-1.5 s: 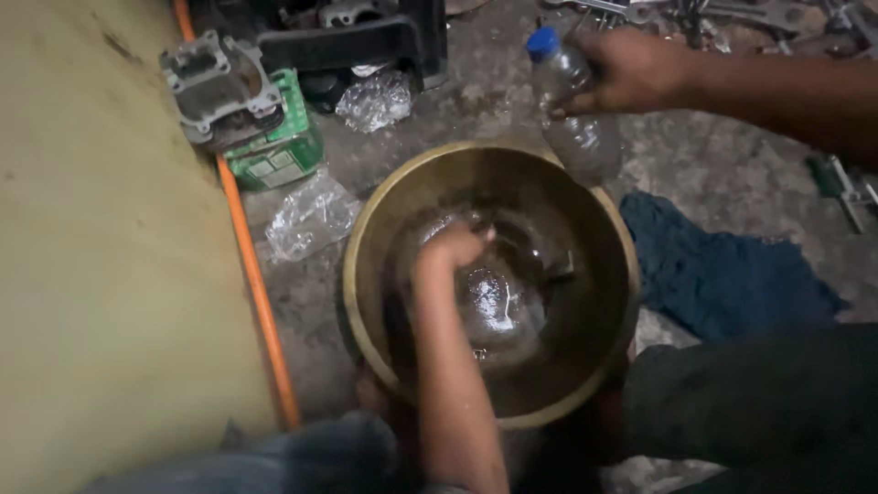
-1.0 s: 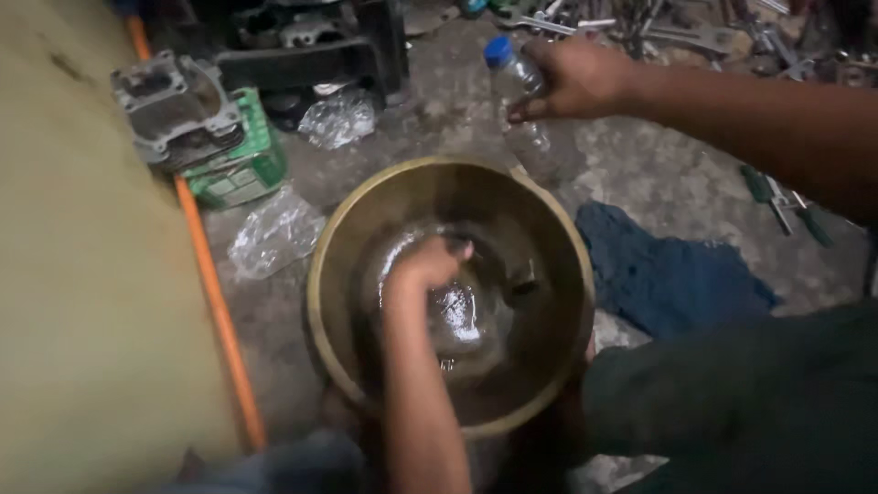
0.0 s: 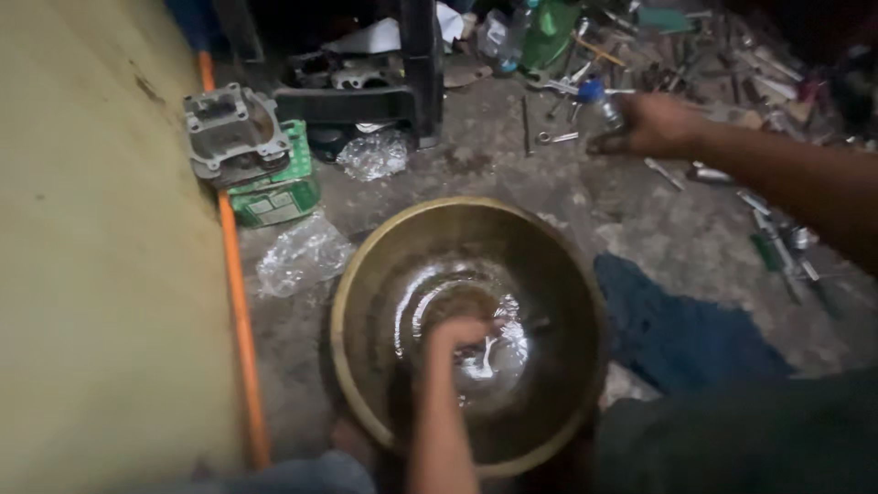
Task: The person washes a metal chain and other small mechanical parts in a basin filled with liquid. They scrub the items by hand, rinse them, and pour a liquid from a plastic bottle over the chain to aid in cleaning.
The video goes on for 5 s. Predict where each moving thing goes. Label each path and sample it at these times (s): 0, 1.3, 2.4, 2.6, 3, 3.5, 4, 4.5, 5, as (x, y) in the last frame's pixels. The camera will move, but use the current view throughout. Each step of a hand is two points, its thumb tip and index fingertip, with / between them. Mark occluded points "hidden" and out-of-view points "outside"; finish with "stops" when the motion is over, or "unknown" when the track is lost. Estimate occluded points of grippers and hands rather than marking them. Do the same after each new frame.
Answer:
clear plastic bottle with blue cap: (605, 134) (324, 278) (283, 313) stops
metal chain: (473, 343) hidden (461, 277) (448, 272) (468, 273) (495, 304) (494, 325) stops
left hand: (500, 319)/(486, 305) (508, 285)/(519, 286) (434, 254)/(458, 247) (417, 246)/(447, 231) (444, 239)/(458, 243) (455, 260)/(446, 250) (447, 251)/(440, 229) (474, 261)/(473, 244) (481, 249)/(476, 243)
right hand: (593, 154)/(615, 119) (307, 282)/(323, 255) (505, 214)/(500, 218) (484, 257)/(466, 273) (484, 264)/(482, 256) (543, 223)/(546, 216) (559, 223)/(552, 222) (534, 241)/(522, 232) (518, 246)/(513, 234)

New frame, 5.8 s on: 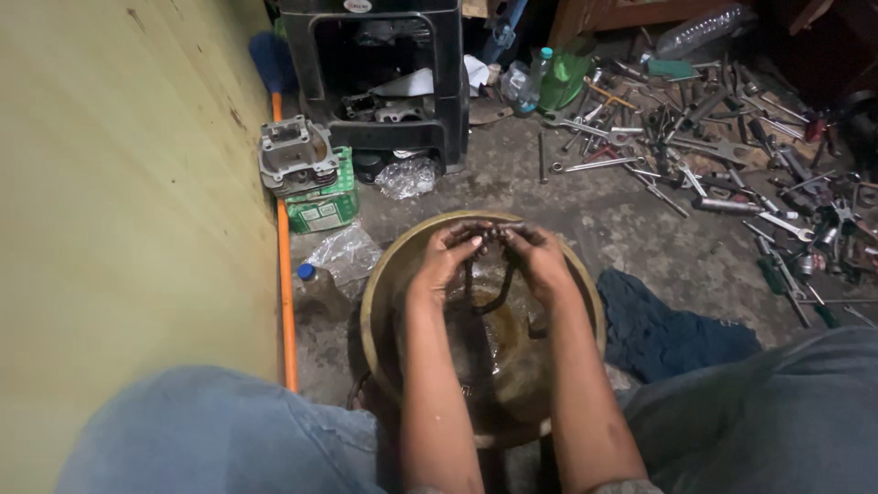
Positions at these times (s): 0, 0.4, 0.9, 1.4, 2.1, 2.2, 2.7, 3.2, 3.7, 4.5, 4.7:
metal chain: (488, 285) (488, 288) (497, 318) (472, 313) (469, 318) (469, 313) (468, 299) (418, 318) (456, 293) stops
small dark scrubbing brush: (536, 328) (536, 328) (536, 328) (536, 328) (536, 328) (536, 328) (517, 317) (503, 355) (511, 314) (517, 343) (509, 345)
left hand: (482, 243)/(484, 226) (484, 245)/(480, 233) (451, 234)/(454, 236) (427, 248)/(424, 241) (457, 301)/(441, 286) (455, 294)/(437, 282) (480, 305)/(458, 285) (464, 295)/(449, 275) (459, 323)/(462, 288) (475, 322)/(451, 271) (471, 320)/(451, 270)
right hand: (509, 236)/(504, 229) (510, 234)/(509, 228) (522, 231)/(517, 228) (513, 268)/(516, 262) (475, 325)/(503, 305) (465, 325)/(487, 296) (507, 319)/(518, 291) (494, 369)/(507, 339) (510, 313)/(516, 298) (512, 351)/(521, 314) (507, 355)/(517, 321)

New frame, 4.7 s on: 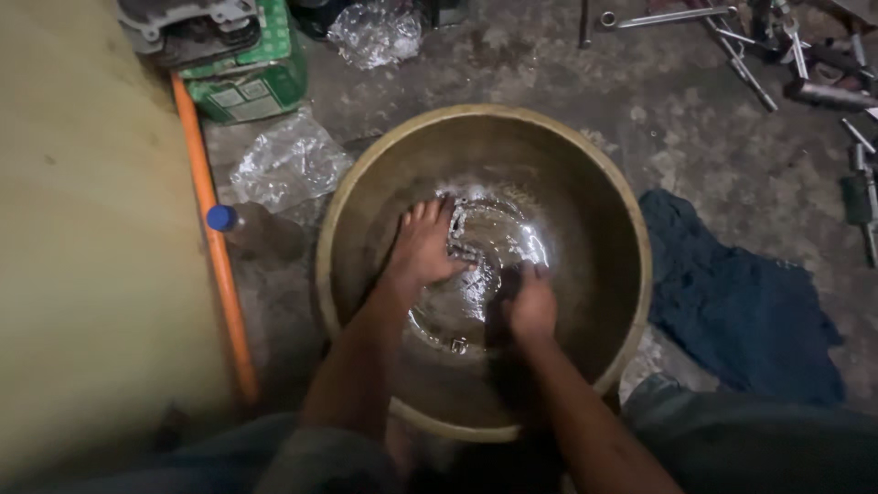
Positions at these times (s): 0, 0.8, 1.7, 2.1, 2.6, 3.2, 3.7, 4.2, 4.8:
metal chain: (460, 236) (462, 235) (458, 232) (471, 233) (457, 239) (468, 232) (465, 219) (466, 225) (460, 225)
small dark scrubbing brush: (510, 281) (516, 251) (494, 225) (528, 221) (483, 214) (529, 208) (524, 274) (516, 263) (499, 229)
left hand: (470, 270)/(447, 195) (459, 261)/(436, 205) (456, 252)/(446, 212) (456, 252)/(442, 209) (453, 256)/(436, 207) (453, 250)/(440, 214) (447, 238)/(422, 216) (451, 242)/(426, 212) (452, 245)/(430, 216)
right hand: (509, 305)/(527, 263) (513, 266)/(533, 233) (491, 242)/(508, 212) (522, 221)/(549, 203) (486, 213)/(484, 197) (544, 215)/(539, 192) (520, 294)/(533, 256) (510, 281)/(529, 252) (493, 237)/(506, 219)

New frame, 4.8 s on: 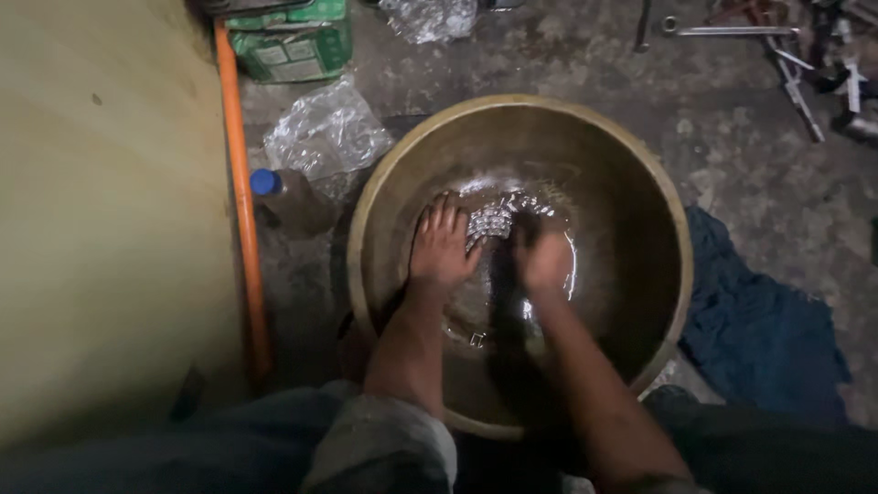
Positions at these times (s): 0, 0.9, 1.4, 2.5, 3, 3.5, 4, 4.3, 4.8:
metal chain: (491, 221) (469, 217) (470, 228) (478, 214) (486, 225) (496, 228) (476, 227) stops
small dark scrubbing brush: (525, 228) (482, 211) (483, 226) (535, 213) (531, 214) (536, 215) (540, 219) (506, 233) (533, 313)
left hand: (481, 240)/(462, 208) (464, 242)/(466, 205) (470, 252)/(463, 215) (473, 241)/(451, 200) (439, 234)/(475, 192) (480, 249)/(478, 214) (471, 257)/(445, 232) (477, 248)/(449, 224) (476, 245)/(446, 227)
right hand: (521, 236)/(535, 220) (500, 230)/(509, 211) (488, 250)/(501, 215) (524, 227)/(551, 208) (525, 234)/(548, 213) (523, 226)/(551, 209) (534, 232)/(560, 219) (521, 241)/(526, 211) (547, 331)/(542, 315)

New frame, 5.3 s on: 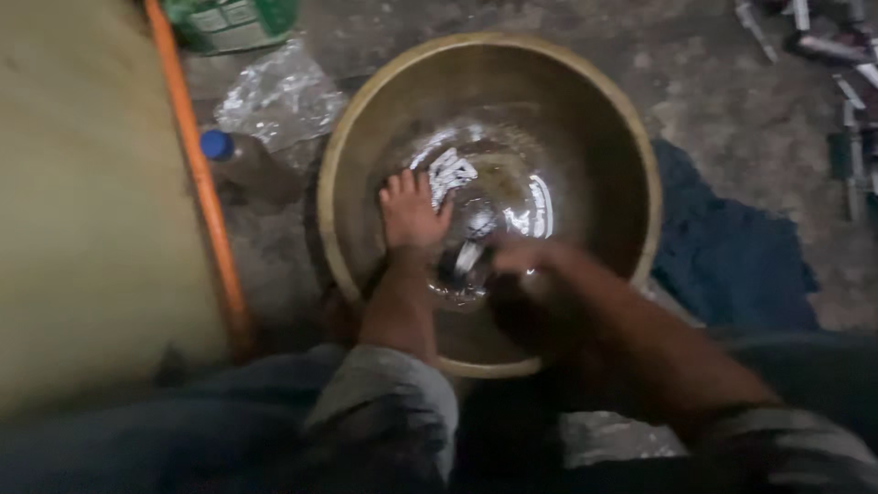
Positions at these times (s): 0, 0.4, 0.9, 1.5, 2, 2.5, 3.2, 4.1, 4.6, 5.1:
metal chain: (450, 174) (436, 169) (436, 181) (435, 183) (433, 169) (430, 170) (444, 175) stops
small dark scrubbing brush: (468, 258) (453, 170) (454, 172) (446, 184) (444, 176) (448, 170) (480, 175) (492, 176) (457, 156) (486, 176)
left hand: (452, 190)/(419, 169) (441, 202)/(420, 174) (443, 204)/(425, 182) (440, 207)/(424, 182) (440, 205)/(424, 177) (442, 195)/(426, 178) (445, 197)/(420, 178) (446, 203)/(424, 156) (443, 205)/(440, 166) (440, 196)/(419, 177)
right hand: (481, 280)/(469, 263) (457, 176)/(465, 165) (457, 176)/(465, 157) (447, 183)/(451, 163) (455, 179)/(457, 160) (453, 177)/(458, 154) (486, 178)/(501, 159) (490, 184)/(520, 150) (465, 183)/(462, 145) (481, 177)/(491, 170)

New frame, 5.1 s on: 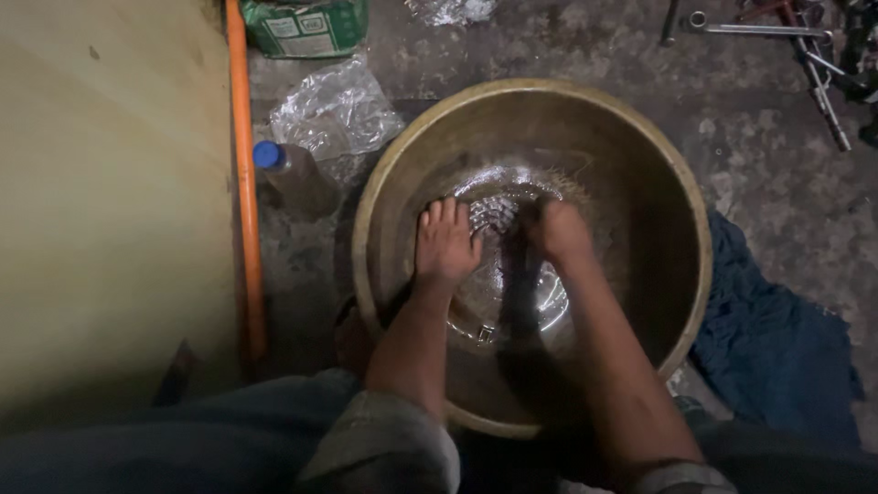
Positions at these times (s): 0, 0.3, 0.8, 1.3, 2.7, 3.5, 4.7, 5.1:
metal chain: (492, 214) (493, 214) (498, 214) (496, 229) (471, 246) (515, 252) (583, 255) (583, 255)
small dark scrubbing brush: (532, 215) (530, 217) (570, 225) (527, 239) (519, 239) hidden (516, 294) (617, 230)
left hand: (482, 233)/(463, 210) (482, 231)/(461, 207) (485, 229)/(458, 205) (455, 215)/(432, 193) (450, 170)/(448, 178) (514, 199)/(501, 212) (451, 162)/(464, 162) (485, 183)/(491, 186)
right hand: (527, 217)/(538, 210) (526, 222)/(533, 219) (565, 250)/(560, 226) (530, 249)/(535, 230) (532, 228)/(512, 229) (452, 291)/(456, 285) (508, 339)/(508, 334) (619, 242)/(617, 220)

